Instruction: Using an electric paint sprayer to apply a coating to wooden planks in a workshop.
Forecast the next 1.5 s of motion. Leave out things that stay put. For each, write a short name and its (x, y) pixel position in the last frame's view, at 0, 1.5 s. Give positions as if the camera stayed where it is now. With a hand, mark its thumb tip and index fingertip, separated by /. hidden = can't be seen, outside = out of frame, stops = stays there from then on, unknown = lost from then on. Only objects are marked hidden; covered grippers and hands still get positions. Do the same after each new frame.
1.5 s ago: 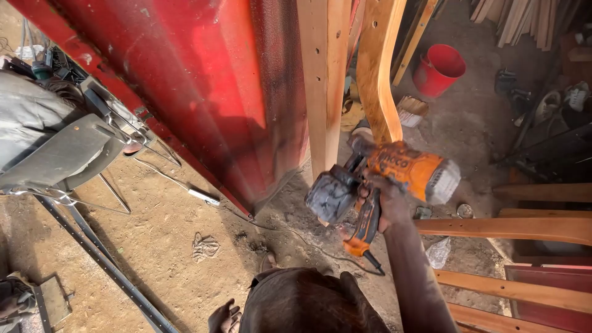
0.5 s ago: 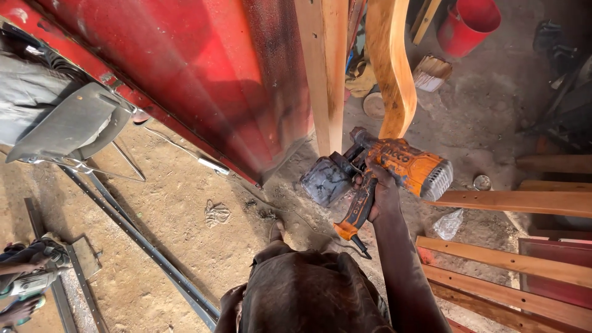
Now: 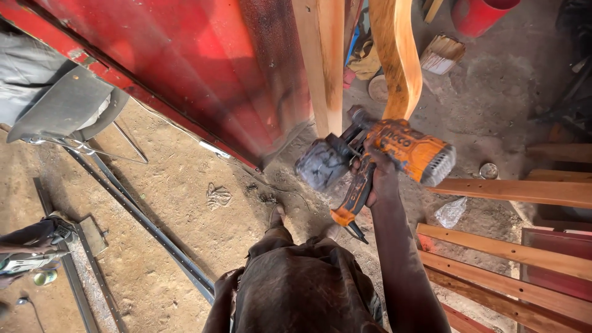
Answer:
orange electric paint sprayer: (388, 148) (374, 168)
left hand: (245, 268)/(241, 270) (256, 285)/(251, 291)
right hand: (366, 144)/(370, 144) (358, 168)/(358, 166)

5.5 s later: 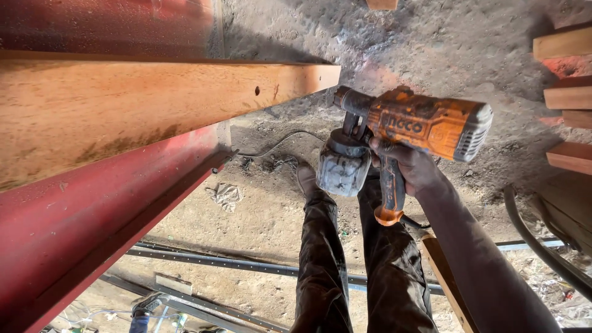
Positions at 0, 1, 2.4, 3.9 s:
orange electric paint sprayer: (402, 127) (411, 145) (413, 147) (400, 126)
left hand: (337, 325)/outside (281, 93)/(242, 106) (289, 141)/(257, 131) (334, 300)/(308, 278)
right hand: (375, 137)/(372, 128) (386, 154)/(383, 144) (387, 159)/(385, 146) (373, 143)/(382, 135)

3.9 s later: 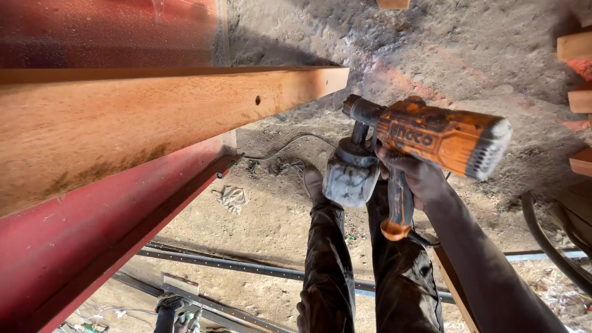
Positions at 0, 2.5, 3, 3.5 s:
orange electric paint sprayer: (412, 137) (421, 119) hidden hidden

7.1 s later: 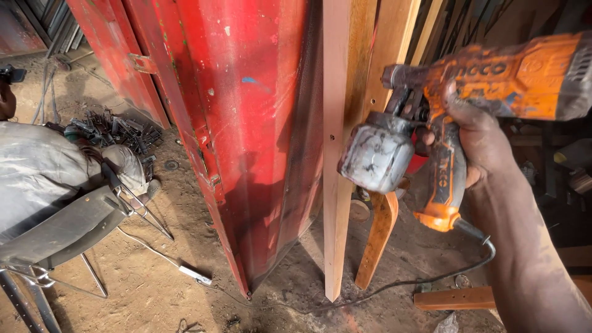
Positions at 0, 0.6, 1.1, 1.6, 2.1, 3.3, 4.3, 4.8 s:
orange electric paint sprayer: (467, 83) (446, 9) (460, 76) (415, 207) (431, 184) (404, 241) (460, 98) (482, 47)
right hand: (444, 85)/(435, 87) outside (439, 76)/(433, 75) (392, 207)/(397, 212) (406, 183)/(401, 187) (390, 234)/(388, 239) (475, 82)/(434, 64) (465, 41)/(442, 47)

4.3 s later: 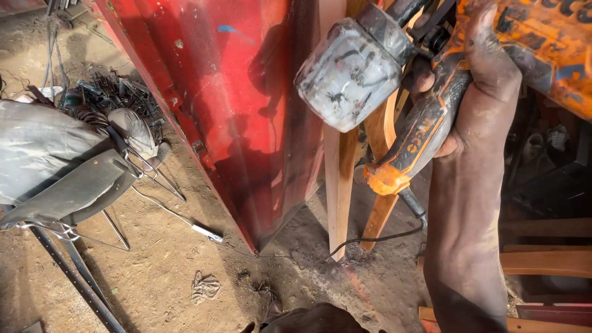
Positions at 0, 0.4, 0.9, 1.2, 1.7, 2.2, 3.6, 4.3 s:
orange electric paint sprayer: (467, 42) outside outside (477, 33) (418, 176) (397, 216) (392, 223) (399, 222)
right hand: (485, 16)/outside outside outside (465, 23)/(418, 50) (401, 172)/(399, 179) (381, 213)/(379, 220) (382, 220)/(378, 216) (384, 220)/(382, 225)

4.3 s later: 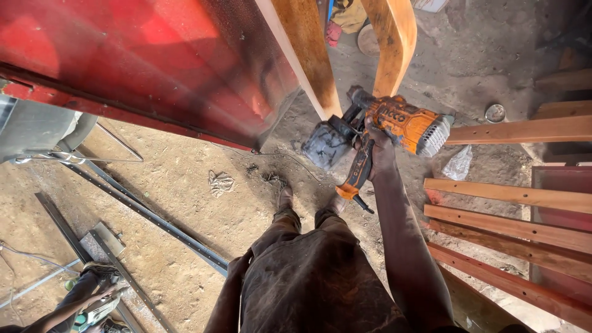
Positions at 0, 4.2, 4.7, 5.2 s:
straight tapered wooden plank: (302, 48) outside outside outside

